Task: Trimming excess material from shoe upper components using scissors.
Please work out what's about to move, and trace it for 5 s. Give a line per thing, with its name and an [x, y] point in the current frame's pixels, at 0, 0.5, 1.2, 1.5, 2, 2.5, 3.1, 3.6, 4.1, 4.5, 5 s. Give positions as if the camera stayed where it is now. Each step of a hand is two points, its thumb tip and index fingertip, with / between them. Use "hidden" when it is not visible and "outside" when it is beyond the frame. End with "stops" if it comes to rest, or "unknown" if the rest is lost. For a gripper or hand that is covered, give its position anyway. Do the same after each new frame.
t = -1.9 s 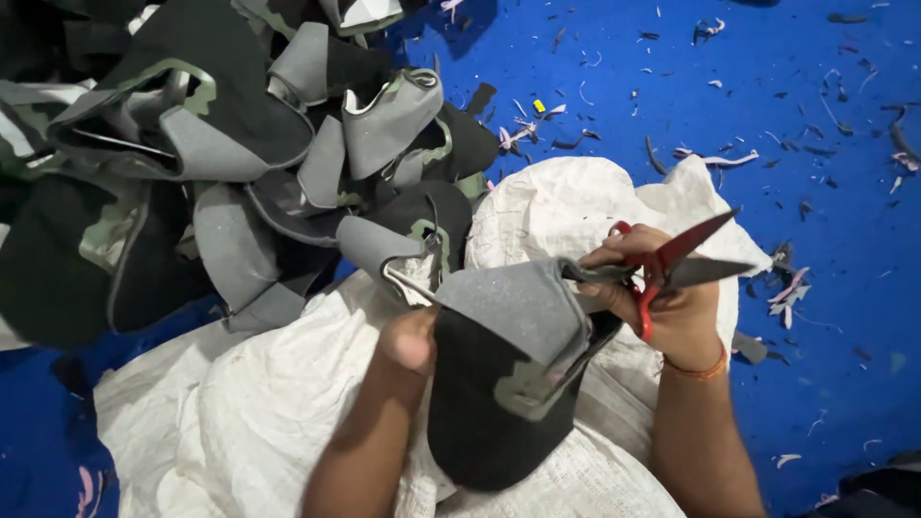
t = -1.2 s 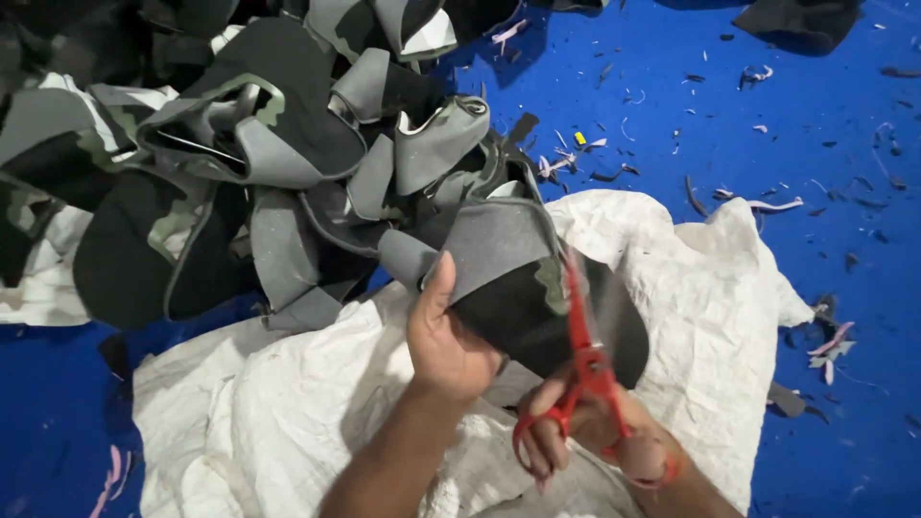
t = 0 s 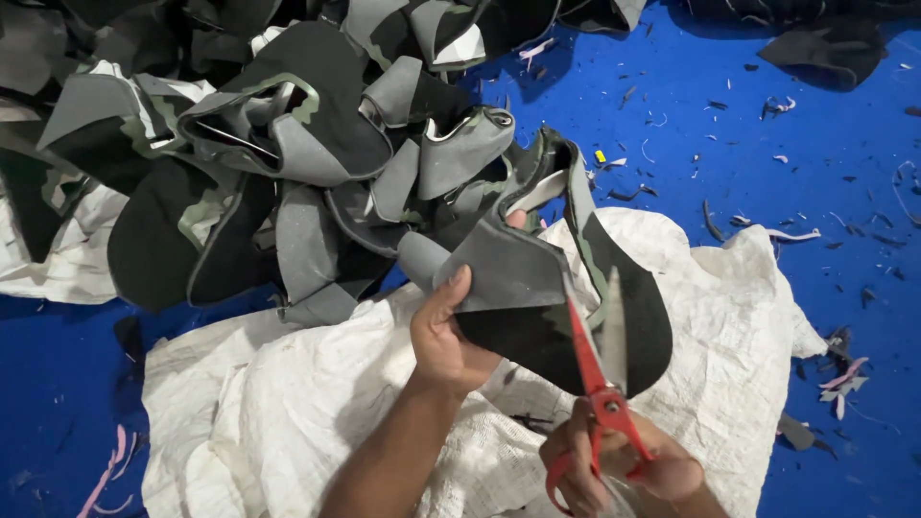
red-handled scissors: [607, 404] [597, 372] [595, 375] [656, 335] [688, 313] [624, 372] [713, 300] [726, 301] outside [638, 238] [613, 240]
black and grey shoe upper: [554, 281] [553, 289] [540, 289] [517, 273] [543, 244] [550, 251] [527, 263] [626, 392] hidden hidden hidden
black and grey shoe upper: [436, 245] [436, 245] [436, 245] [436, 245] [436, 245] [436, 245] [436, 245] [436, 245] [453, 317] [479, 290] [474, 313]
left hand: [461, 269]/[511, 227] [467, 277]/[525, 234] [467, 275]/[514, 241] [461, 295]/[497, 241] [505, 367]/[520, 335] [516, 362]/[520, 315] [483, 379]/[514, 338] [447, 285]/[458, 257] [462, 331]/[440, 270] [439, 305]/[449, 254] [457, 274]/[456, 235]
right hand: [704, 467]/[586, 466] [648, 436]/[589, 438] [597, 456]/[585, 453] [659, 409]/[610, 393] [646, 380]/[631, 338] [635, 454]/[573, 395] [653, 330]/[669, 293] [698, 370]/[702, 342] outside [603, 259]/[610, 237] [568, 300]/[571, 241]

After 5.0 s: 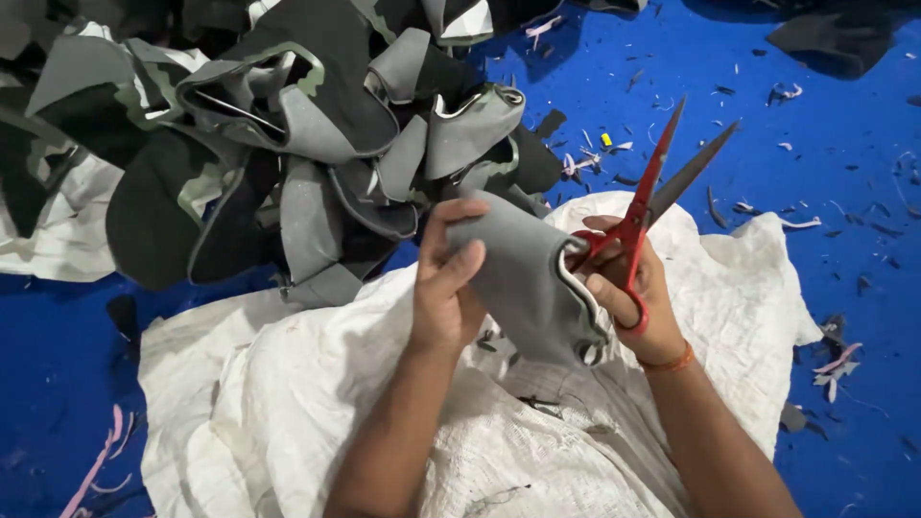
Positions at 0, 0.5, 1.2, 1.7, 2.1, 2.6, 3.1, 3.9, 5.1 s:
red-handled scissors: [636, 223] [663, 211] [617, 216] [675, 239] [699, 289] [561, 373] [581, 355] [713, 289] [683, 258]
black and grey shoe upper: [530, 281] [561, 250] [533, 282] [560, 228] [529, 280] [522, 299] [520, 294] [517, 283] [552, 302]
left hand: [477, 249]/[475, 209] [537, 272]/[537, 207] [445, 209]/[464, 199] [509, 244]/[486, 200] [521, 281]/[507, 277] [506, 292]/[507, 286] [492, 277]/[502, 270] [576, 340]/[593, 325] [320, 229]/[301, 233]
right hand: [588, 282]/[591, 223] [606, 276]/[614, 220] [595, 273]/[579, 244] [588, 283]/[615, 248] [640, 340]/[666, 289] [583, 387]/[546, 395] [576, 377]/[565, 381] [632, 334]/[676, 290] [636, 302]/[661, 285]

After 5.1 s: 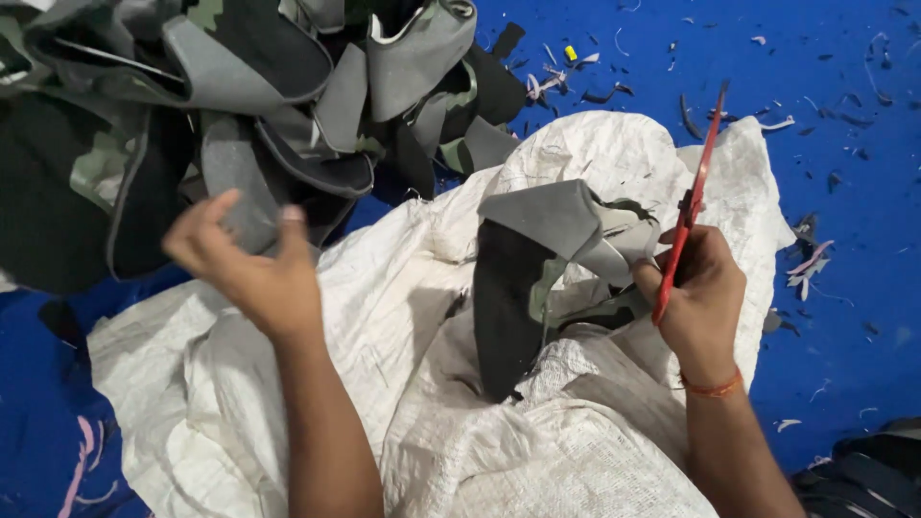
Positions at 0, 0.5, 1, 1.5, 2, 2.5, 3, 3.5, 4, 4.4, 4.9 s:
red-handled scissors: [688, 213] [628, 248] [716, 285] [556, 365] [528, 360] [553, 365] [533, 350] [534, 358] [551, 350] [538, 349] [560, 329]
black and grey shoe upper: [547, 273] [487, 303] [490, 266] [503, 290] [488, 266] [480, 269] [483, 267] [477, 267] [484, 272] [477, 274] [471, 276]
left hand: [272, 208]/[250, 214] [407, 286]/[466, 256] [419, 235]/[465, 216] [438, 273]/[465, 217] [404, 264]/[444, 201] [398, 266]/[439, 202] [416, 257]/[447, 202] [422, 255]/[450, 208] [436, 262]/[467, 218] [432, 259]/[464, 222] [430, 264]/[454, 219]
right hand: [637, 263]/[663, 243] [613, 271]/[637, 241] [638, 353]/[637, 300] [683, 381]/[547, 426] [584, 368]/[539, 424] [661, 387]/[564, 436] [619, 380]/[541, 407] [547, 429]/[538, 406] [612, 409]/[564, 414] [564, 419]/[538, 400] [607, 403]/[562, 396]

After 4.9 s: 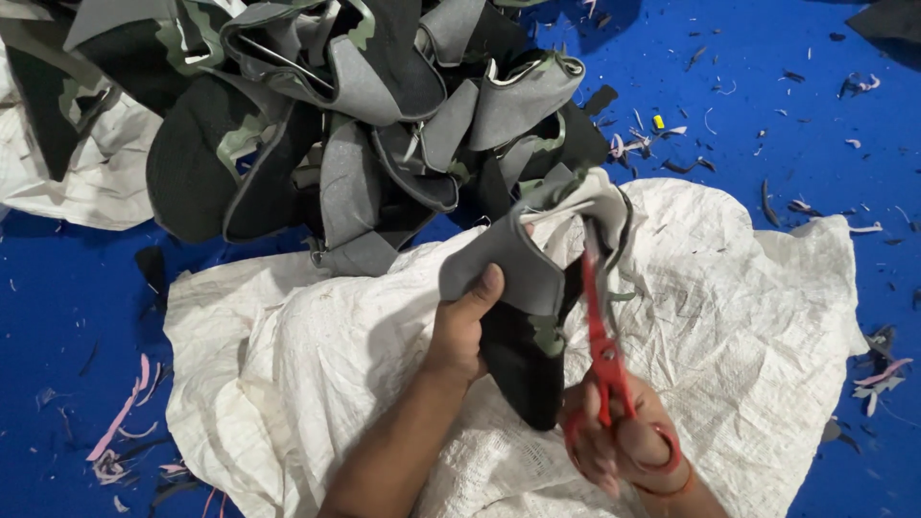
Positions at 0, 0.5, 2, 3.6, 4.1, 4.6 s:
red-handled scissors: [606, 354] [705, 311] [685, 350] [736, 351] [753, 335] [776, 349]
black and grey shoe upper: [530, 288] [627, 276] [538, 318] [536, 311] [575, 259] [616, 269]
left hand: [496, 268]/[523, 235] [585, 368]/[594, 323] [571, 364]/[566, 313] [538, 436]/[574, 420] unknown
right hand: [643, 432]/[596, 420] [663, 353]/[654, 293] [603, 377]/[636, 333] [706, 382]/[679, 336] [673, 362]/[714, 316] [700, 360]/[736, 324]

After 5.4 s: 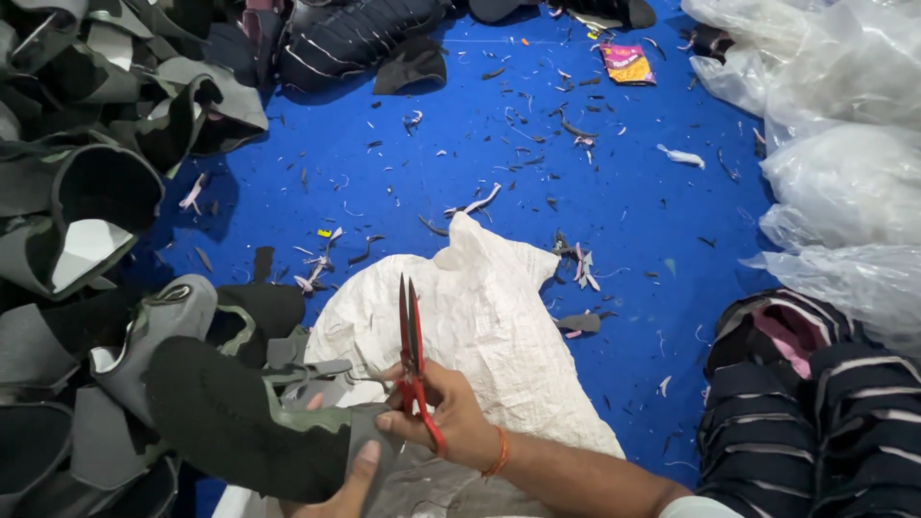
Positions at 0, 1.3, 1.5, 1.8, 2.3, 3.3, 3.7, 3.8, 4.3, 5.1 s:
red-handled scissors: [413, 381] [656, 484] [553, 402] [376, 385] [399, 341] [337, 465] [345, 458] [365, 441] [375, 466] [372, 426]
black and grey shoe upper: [273, 424] [224, 448] [218, 451] [186, 467] [136, 486] outside outside outside outside outside
right hand: [385, 424]/[390, 376] outside/[485, 431] [392, 461]/[429, 395] [340, 435]/[348, 388] [365, 405]/[363, 350] outside/[331, 493] [385, 512]/[341, 493] [408, 476]/[361, 492] [430, 424]/[405, 502] [441, 402]/[389, 493]

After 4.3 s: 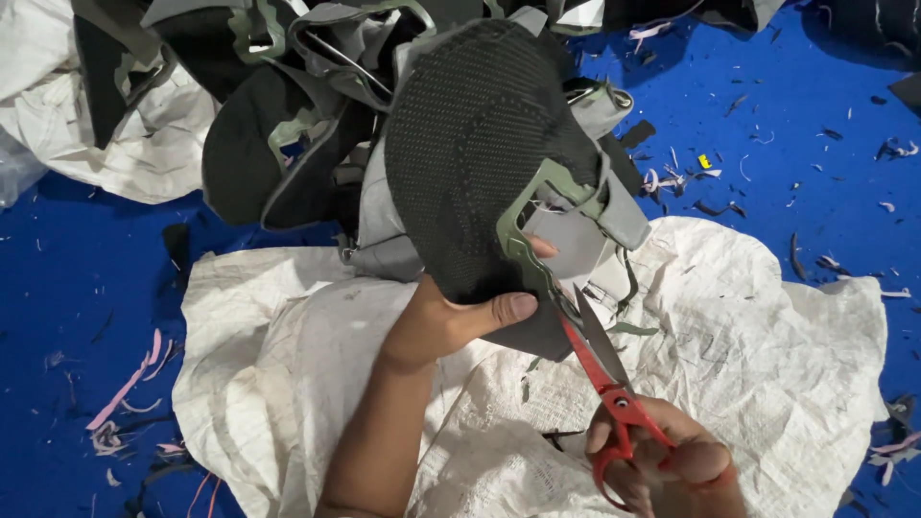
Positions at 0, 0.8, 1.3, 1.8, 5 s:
red-handled scissors: [620, 403] [675, 388] [601, 389] [668, 324] [707, 369]
black and grey shoe upper: [497, 187] [482, 179] [479, 178] [490, 178] [622, 315]
left hand: [534, 302]/[540, 258] [512, 281]/[515, 230] [513, 280]/[513, 228] [523, 293]/[526, 234] unknown
right hand: [723, 449]/[599, 444] [764, 455]/[629, 439] [639, 456]/[595, 441] [632, 387]/[620, 340] [641, 399]/[665, 355]

